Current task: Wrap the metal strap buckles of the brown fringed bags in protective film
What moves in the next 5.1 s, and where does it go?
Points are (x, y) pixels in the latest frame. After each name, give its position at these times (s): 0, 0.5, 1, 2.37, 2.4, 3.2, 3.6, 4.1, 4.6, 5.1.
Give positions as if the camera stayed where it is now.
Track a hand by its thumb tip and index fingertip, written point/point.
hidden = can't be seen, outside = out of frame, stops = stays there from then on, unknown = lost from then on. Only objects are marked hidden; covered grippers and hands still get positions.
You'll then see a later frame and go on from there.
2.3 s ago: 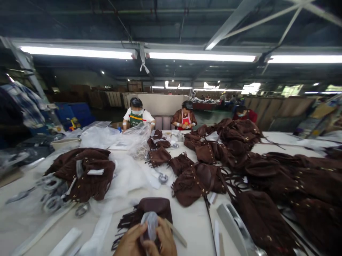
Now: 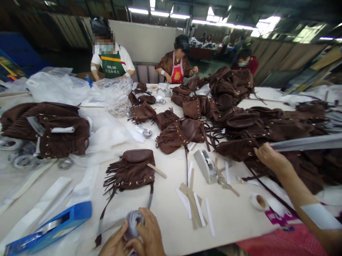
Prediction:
coiled strap in translucent film: (134, 225) (132, 222) (130, 220) (124, 231) (124, 230) (128, 220) (131, 218) (133, 204) (132, 211) (137, 202)

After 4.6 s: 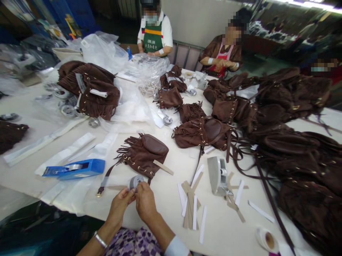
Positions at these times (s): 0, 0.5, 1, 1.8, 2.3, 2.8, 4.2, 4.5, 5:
coiled strap in translucent film: (136, 184) (142, 179) (139, 177) (143, 177) (154, 193) (151, 189) (150, 185) (148, 184) (142, 180)
tan and white paper strip: (163, 167) (163, 167) (161, 165) (151, 180) (160, 196) (158, 191) (155, 188) (154, 187) (152, 182)
left hand: (137, 190)/(136, 187) (143, 185)/(141, 181) (136, 178)/(139, 175) (140, 178)/(143, 173) (152, 199)/(153, 197) (150, 196)/(151, 195) (151, 191)/(151, 187) (150, 189)/(151, 189) (140, 182)/(141, 185)
right hand: (138, 193)/(135, 192) (142, 191)/(142, 181) (165, 170)/(165, 166) (153, 180)/(152, 185) (159, 197)/(160, 201) (156, 195)/(156, 194) (154, 187)/(154, 191) (150, 185)/(152, 191) (158, 182)/(155, 181)

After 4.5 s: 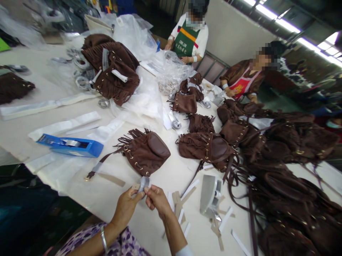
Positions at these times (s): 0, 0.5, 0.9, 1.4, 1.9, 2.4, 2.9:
coiled strap in translucent film: (143, 186) (139, 180) (138, 182) (140, 179) (140, 177) (140, 175) (141, 180)
tan and white paper strip: (147, 190) (147, 185) (140, 188) (136, 183) (136, 179) (137, 178) (140, 182)
left hand: (144, 192)/(144, 191) (137, 182)/(137, 185) (136, 184)/(135, 188) (136, 186)/(138, 179) (135, 177)/(134, 185) (134, 177)/(134, 181) (131, 186)/(138, 179)
right hand: (146, 188)/(145, 194) (155, 187)/(150, 184) (143, 187)/(142, 186) (141, 184)/(144, 189) (139, 181)/(145, 184) (137, 178)/(141, 185) (138, 183)/(141, 186)

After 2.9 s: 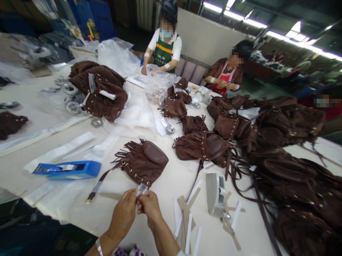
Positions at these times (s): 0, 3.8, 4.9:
coiled strap in translucent film: (142, 191) (148, 191) (133, 193)
tan and white paper strip: (140, 193) (148, 190) (131, 193)
left hand: (132, 199)/(138, 191) (153, 186)/(153, 187) (133, 193)/(134, 195)
right hand: (138, 195)/(142, 197) (220, 221)/(219, 226) (136, 199)/(135, 196)

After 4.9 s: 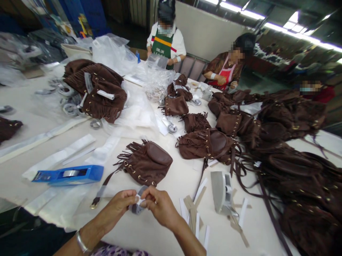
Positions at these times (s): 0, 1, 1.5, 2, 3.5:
coiled strap in translucent film: (140, 200) (146, 201) hidden hidden (149, 194)
tan and white paper strip: (138, 200) (144, 201) hidden hidden (148, 196)
right hand: (144, 206)/(143, 203) (150, 205)/(153, 203) (131, 153)/(128, 142) (144, 168)/(144, 164) (146, 196)/(145, 198)

